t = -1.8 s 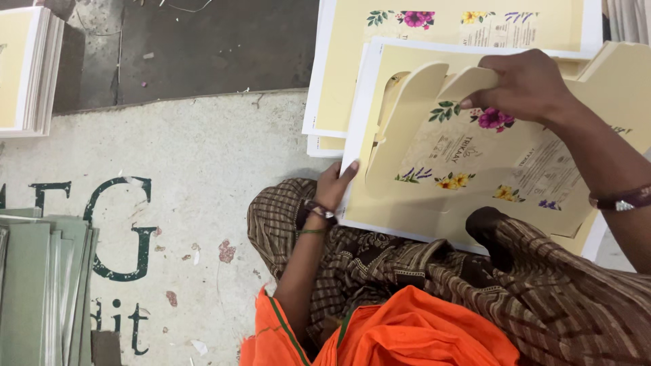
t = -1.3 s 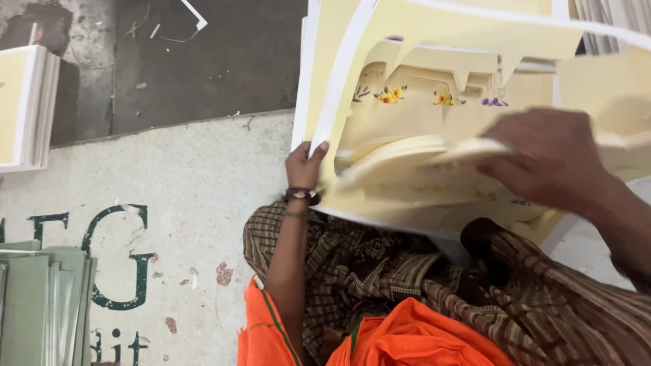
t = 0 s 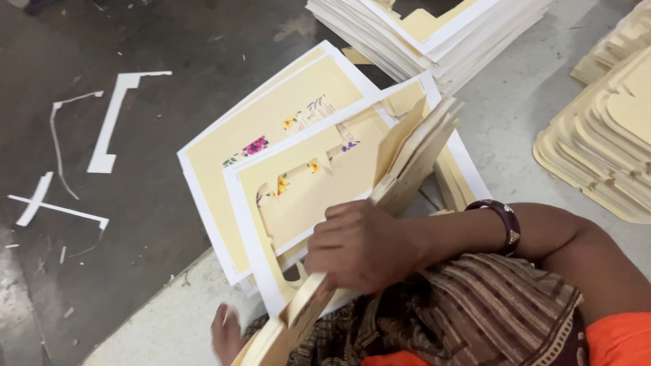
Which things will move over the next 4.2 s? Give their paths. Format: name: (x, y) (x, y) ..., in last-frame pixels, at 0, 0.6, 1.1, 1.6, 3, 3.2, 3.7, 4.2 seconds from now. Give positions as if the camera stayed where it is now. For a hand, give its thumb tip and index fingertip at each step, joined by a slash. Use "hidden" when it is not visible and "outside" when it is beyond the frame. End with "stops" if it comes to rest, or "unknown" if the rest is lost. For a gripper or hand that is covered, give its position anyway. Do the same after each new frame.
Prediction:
bundle of floral die-cut box blanks: (356, 234) (353, 235) (339, 255) (325, 227) (328, 117) (312, 127) (328, 135) (240, 141)
left hand: (228, 306)/(222, 300) (275, 333)/(249, 307) (263, 358)/(258, 352) outside/(209, 360) (224, 248)/(137, 251) (253, 204)/(181, 175) (250, 224)/(232, 198) (269, 212)/(260, 209)
right hand: (319, 292)/(326, 264) (318, 309)/(312, 279) (430, 181)/(400, 114) (409, 152)/(401, 139) (404, 90)/(395, 70) (406, 91)/(397, 71) (396, 95)/(389, 76) unknown

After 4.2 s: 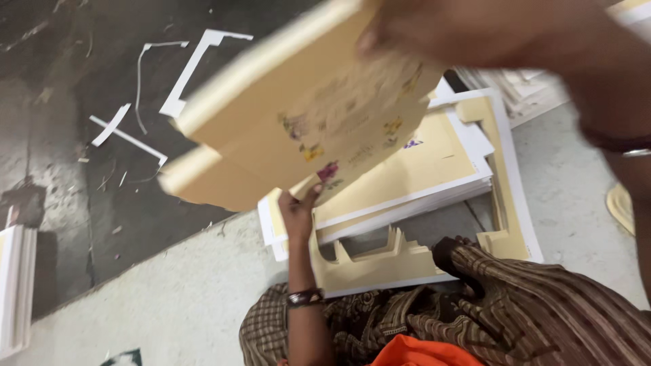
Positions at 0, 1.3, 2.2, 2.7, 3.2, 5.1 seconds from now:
bundle of floral die-cut box blanks: (310, 112) (347, 92) outside outside outside outside
bunch of white-edged cardboard offcut frames: (417, 203) (417, 203) (417, 203) (417, 203) (399, 194) outside
left hand: (318, 185)/(310, 181) (332, 194)/(324, 181) outside (361, 178)/(349, 158) (285, 231)/(264, 223) unknown

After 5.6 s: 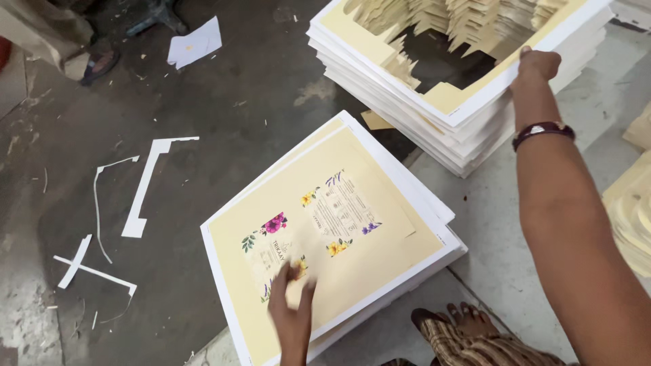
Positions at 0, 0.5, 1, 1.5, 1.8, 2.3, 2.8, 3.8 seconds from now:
bunch of white-edged cardboard offcut frames: (458, 25) (455, 122) stops
batch of white-edged cream printed sheets: (320, 239) (320, 239) (313, 234) (307, 227) (305, 222) (316, 215) (323, 224) (345, 255)
left hand: (313, 280)/(288, 260) (272, 363)/(251, 364) (271, 355)/(264, 349) (277, 350)/(271, 349) (277, 349)/(265, 343) (282, 344)/(269, 338) (246, 362)/(245, 350) outside
right hand: (539, 37)/(537, 36) (464, 107)/(455, 104) (465, 232)/(452, 193) (473, 195)/(467, 168) (475, 173)/(478, 161) (461, 149)/(460, 151) (460, 220)/(462, 217) (485, 250)/(479, 246)

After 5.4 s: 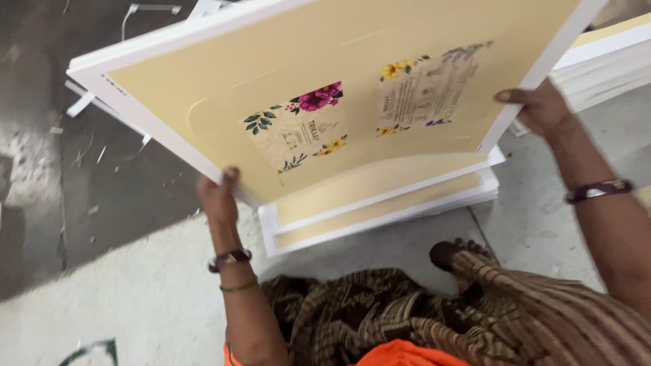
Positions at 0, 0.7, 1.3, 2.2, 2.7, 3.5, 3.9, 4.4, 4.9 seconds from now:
batch of white-edged cream printed sheets: (361, 102) (368, 98) (403, 124) (414, 203) (427, 202) (440, 212) (429, 198) (422, 203) (427, 204)
bundle of floral die-cut box blanks: hidden hidden hidden hidden hidden (432, 226) (445, 247) (450, 213) (428, 208)
left hand: (233, 163)/(229, 161) (248, 161)/(242, 149) (263, 190)/(259, 176) (324, 226)/(322, 220) (327, 247)/(326, 251) (348, 242)/(354, 224) (400, 281)/(404, 274) (334, 240)/(343, 240) (279, 219)/(315, 223)
right hand: (506, 93)/(501, 67) (526, 67)/(524, 42) (564, 88)/(579, 50) (510, 127)/(526, 111) (383, 153)/(420, 152) (386, 169)/(418, 167) (377, 145)/(407, 144) (399, 217)/(372, 173) (379, 206)/(379, 197)

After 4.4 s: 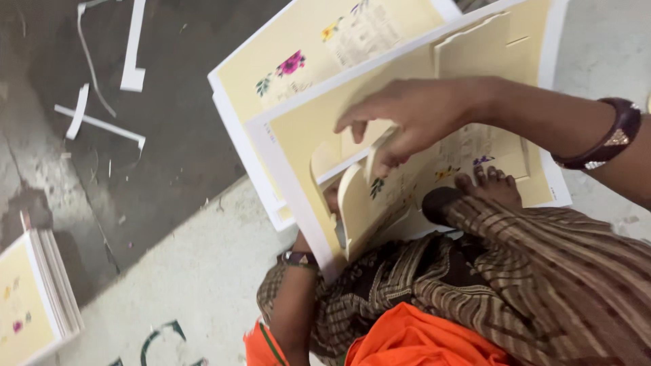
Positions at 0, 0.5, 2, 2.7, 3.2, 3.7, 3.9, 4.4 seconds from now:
bundle of floral die-cut box blanks: (437, 153) (424, 148) (427, 164) (418, 146) (406, 159) (325, 172) (246, 184) (271, 189)
left hand: (335, 200)/(345, 197) (279, 191)/(317, 185) (327, 199)/(308, 166) (426, 109)/(420, 93) (448, 120)/(434, 108) (250, 211)/(244, 197) (193, 263)/(179, 259) (199, 277)/(184, 277)
right hand: (381, 171)/(348, 128) (372, 156)/(372, 145) (363, 223)/(354, 216) (392, 232)/(376, 221) (519, 165)/(508, 131) (535, 167)/(520, 141) (521, 150)/(509, 127) (411, 162)/(401, 144)

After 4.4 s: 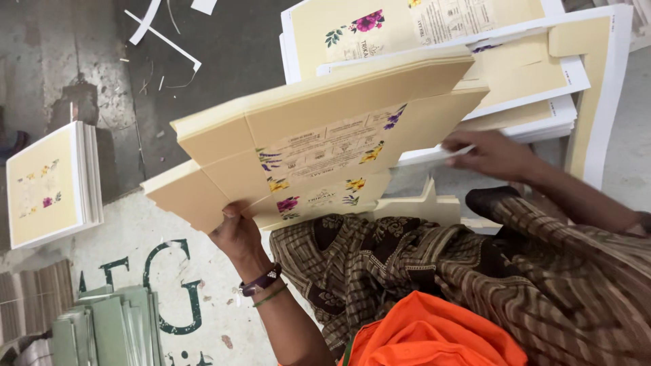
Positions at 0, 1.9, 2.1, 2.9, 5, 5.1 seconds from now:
batch of white-edged cream printed sheets: (478, 127) (478, 127) (476, 127) (472, 128) hidden outside
bundle of floral die-cut box blanks: (315, 147) outside outside hidden hidden hidden
right hand: (449, 164)/(445, 144) outside outside (573, 103)/(573, 104) unknown

